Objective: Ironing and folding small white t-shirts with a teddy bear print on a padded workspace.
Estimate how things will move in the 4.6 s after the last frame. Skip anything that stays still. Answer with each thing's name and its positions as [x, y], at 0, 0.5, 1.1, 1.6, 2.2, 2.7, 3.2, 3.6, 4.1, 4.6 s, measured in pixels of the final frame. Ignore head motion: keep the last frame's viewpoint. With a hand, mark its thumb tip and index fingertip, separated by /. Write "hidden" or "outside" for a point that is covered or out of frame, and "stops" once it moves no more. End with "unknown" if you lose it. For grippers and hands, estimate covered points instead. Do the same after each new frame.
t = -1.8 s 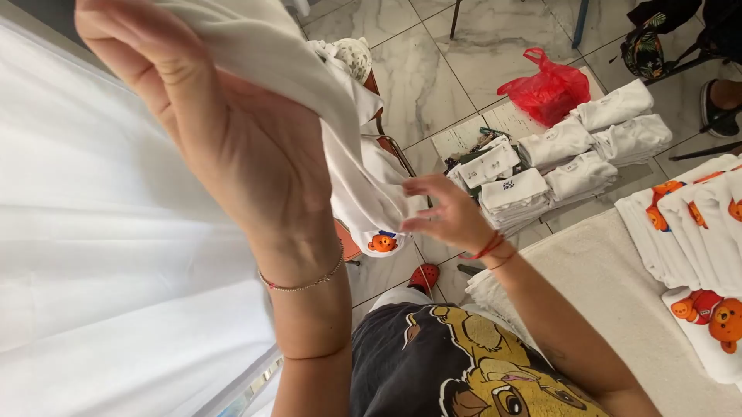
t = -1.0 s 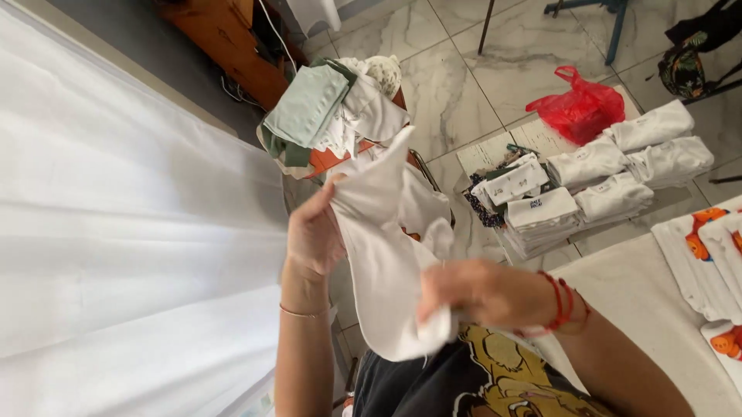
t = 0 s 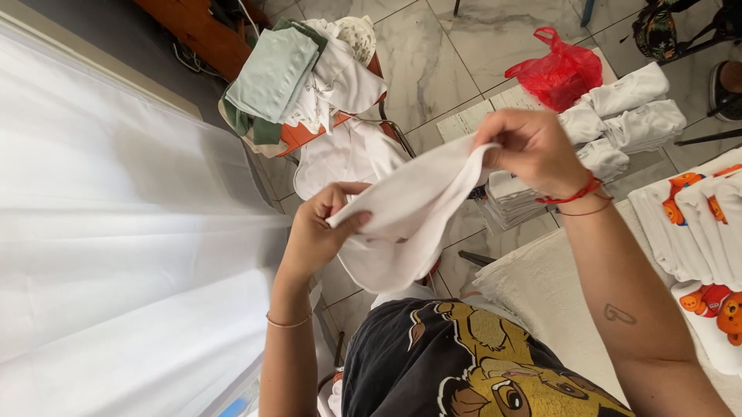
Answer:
white garment with teddy bear print: [408, 214] [448, 161] [409, 151] [436, 247] outside outside outside outside [662, 370] [609, 337]
left hand: [369, 218]/[333, 223] [307, 214]/[308, 223] [256, 92]/[218, 98] [157, 162]/[168, 171] [331, 338]/[312, 346] [522, 327]/[524, 350] [573, 371]/[583, 402] [616, 399]/[607, 414] outside [525, 306]/[517, 290]
right hand: [473, 161]/[476, 152] [565, 79]/[580, 65] [632, 99]/[662, 95] [649, 301]/[674, 277] outside outside outside outside outside outside

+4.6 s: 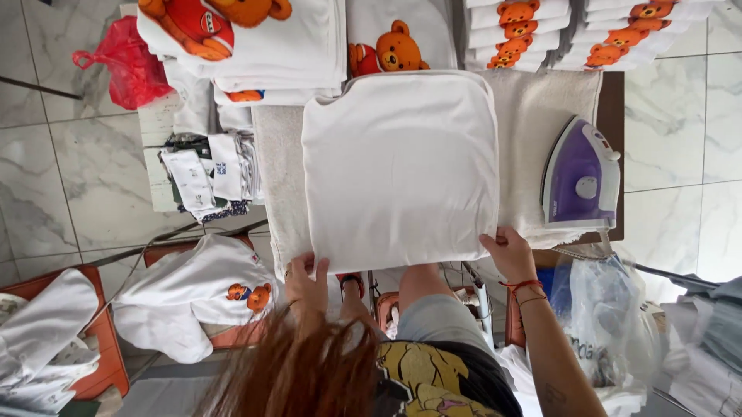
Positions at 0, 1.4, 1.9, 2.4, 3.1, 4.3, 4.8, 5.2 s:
white garment with teddy bear print: [400, 171] [399, 174] [399, 174] [399, 174] [399, 174] [409, 171] [408, 222] [394, 246]
purple and white iron: [582, 177] [500, 235] [470, 196] [422, 139] [364, 254] [555, 168] stops
left hand: [325, 258]/[309, 255] [355, 229]/[342, 206] [341, 219]/[321, 196] [320, 224]/[303, 203] [330, 278]/[318, 281] [354, 282]/[340, 277] [313, 314]/[332, 297] [335, 376]/[350, 350]
right hand: [482, 233]/[494, 231] [498, 238]/[509, 212] [454, 187]/[476, 165] [407, 158]/[405, 128] [347, 275]/[328, 258] [488, 275]/[495, 251] [518, 289]/[500, 267] [453, 354]/[439, 329]

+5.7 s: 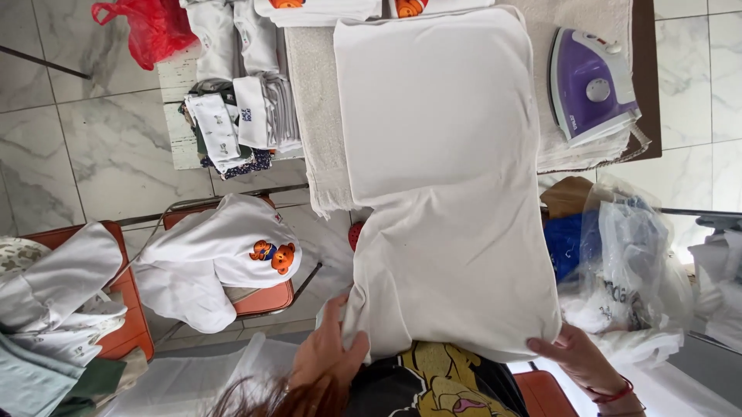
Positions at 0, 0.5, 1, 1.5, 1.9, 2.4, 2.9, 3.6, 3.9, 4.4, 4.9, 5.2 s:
white garment with teddy bear print: [443, 191] [448, 206] [449, 214] [451, 135] [436, 118] [437, 116] [441, 116] [439, 106] [444, 100] [436, 102] stops
purple and white iron: [592, 86] [592, 86] [592, 86] [592, 86] [592, 86] [592, 86] [592, 86] [592, 86] [592, 86] [603, 91] [469, 97] [474, 88]
left hand: [358, 335]/[349, 297] [371, 360]/[362, 352] [335, 376]/[351, 362] [319, 192]/[331, 197] [331, 15]/[332, 29] [356, 101]/[345, 105] [359, 195]/[359, 204] [360, 201]/[346, 206] [380, 173]/[374, 169] [327, 208]/[328, 206] [354, 173]/[348, 178] [398, 203]/[400, 169]
right hand: [535, 341]/[522, 315] [580, 348]/[592, 347] [590, 366]/[577, 353] [641, 204]/[636, 193] [524, 23]/[522, 35] [512, 73]/[527, 77] [549, 155]/[552, 163] [535, 148]/[549, 145] [611, 115]/[615, 105] [606, 94]/[631, 57] [468, 94]/[473, 62] [469, 80]/[474, 52]

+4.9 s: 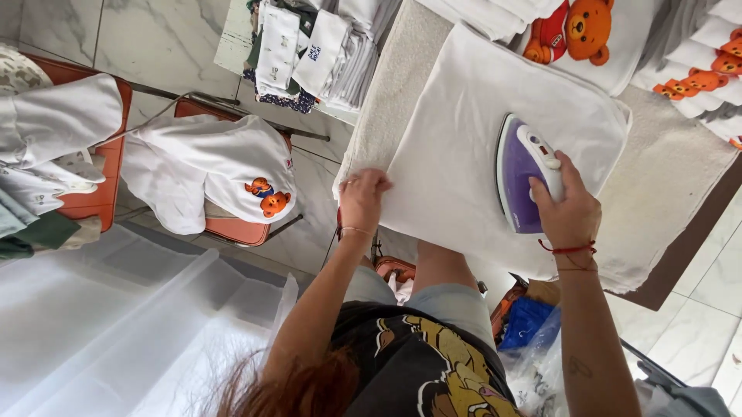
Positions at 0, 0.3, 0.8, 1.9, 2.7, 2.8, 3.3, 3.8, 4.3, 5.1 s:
purple and white iron: [531, 174] [540, 168] [537, 164] [533, 178] [451, 215] [476, 154] [450, 163] [489, 233] [579, 173] [506, 252]
left hand: [387, 183]/[378, 184] [412, 235]/[432, 207] [424, 222]/[441, 189] [305, 193]/[300, 189] [368, 221]/[365, 219] [369, 221]/[365, 219] [369, 220]/[364, 220] [372, 221]/[367, 223] [370, 218]/[366, 219] [373, 223]/[371, 223]
right hand: [536, 181]/[560, 155] [546, 169]/[567, 146] [545, 168]/[565, 146] [527, 180]/[546, 157] [453, 226]/[452, 202] [477, 163]/[485, 137] [451, 174]/[455, 147] [491, 237]/[510, 214] [596, 169]/[614, 164] [504, 256]/[496, 224]

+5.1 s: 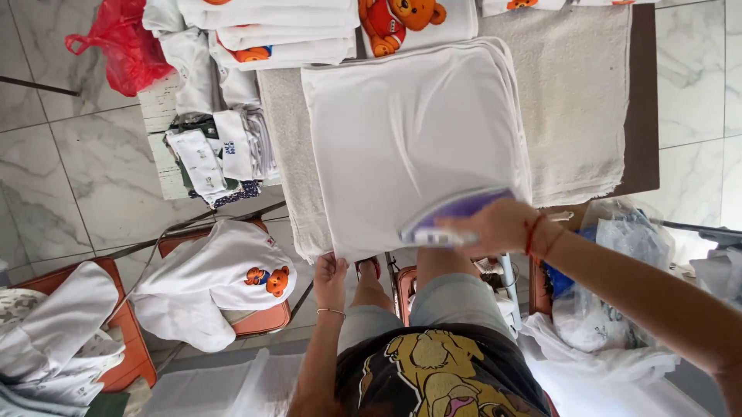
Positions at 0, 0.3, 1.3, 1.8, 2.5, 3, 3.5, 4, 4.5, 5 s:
white garment with teddy bear print: [417, 148] [417, 148] [417, 148] [415, 150] [417, 169] stops
purple and white iron: [454, 222] [441, 120] [570, 131] [590, 132] [587, 134] [400, 159] [366, 146] [463, 137] [462, 134] [579, 109]
left hand: [340, 258]/[339, 258] [337, 257]/[331, 257] [331, 229]/[321, 219] [345, 208]/[333, 219] [382, 167]/[375, 132] [332, 122]/[321, 118] [322, 110]/[314, 107] [315, 107]/[308, 106] [318, 105]/[311, 104] [344, 122]/[320, 106]
right hand: [444, 232]/[427, 205] [424, 120]/[433, 94] [579, 118]/[589, 104] [504, 199]/[518, 206] [579, 124]/[610, 104] [397, 162]/[395, 135] [369, 153]/[361, 121] [453, 147]/[462, 115] [453, 142]/[461, 112] [577, 93]/[601, 74]

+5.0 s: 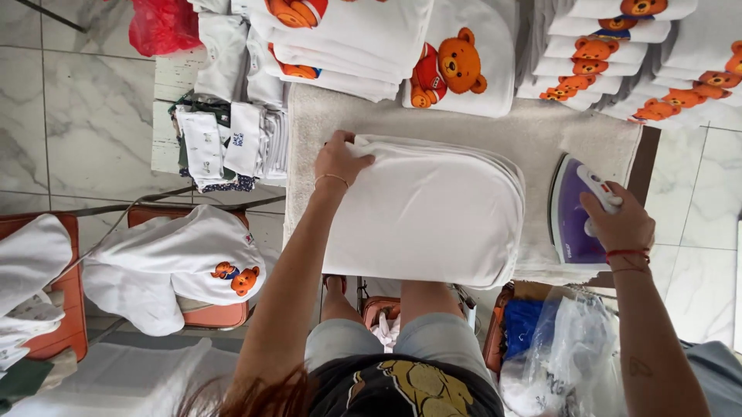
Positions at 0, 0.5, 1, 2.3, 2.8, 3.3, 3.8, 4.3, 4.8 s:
white garment with teddy bear print: [423, 212] [438, 234] [537, 249] [435, 194] stops
purple and white iron: [582, 211] [598, 212] hidden [465, 203] [447, 242] [393, 279] [377, 277] [378, 262] [484, 240]
left hand: [369, 158]/[349, 136] [375, 256]/[368, 237] [340, 310]/[304, 340] [344, 255]/[332, 256] [338, 266]/[330, 269] [334, 281]/[333, 282] [330, 282]/[330, 282] [321, 283]/[321, 285] [306, 222]/[272, 201]
right hand: [584, 196]/[606, 185] [512, 238]/[515, 229] outside [464, 206]/[474, 177] [444, 245]/[440, 220] [388, 290]/[387, 270] [371, 288]/[364, 265] [372, 268]/[366, 239] [488, 229]/[505, 211]

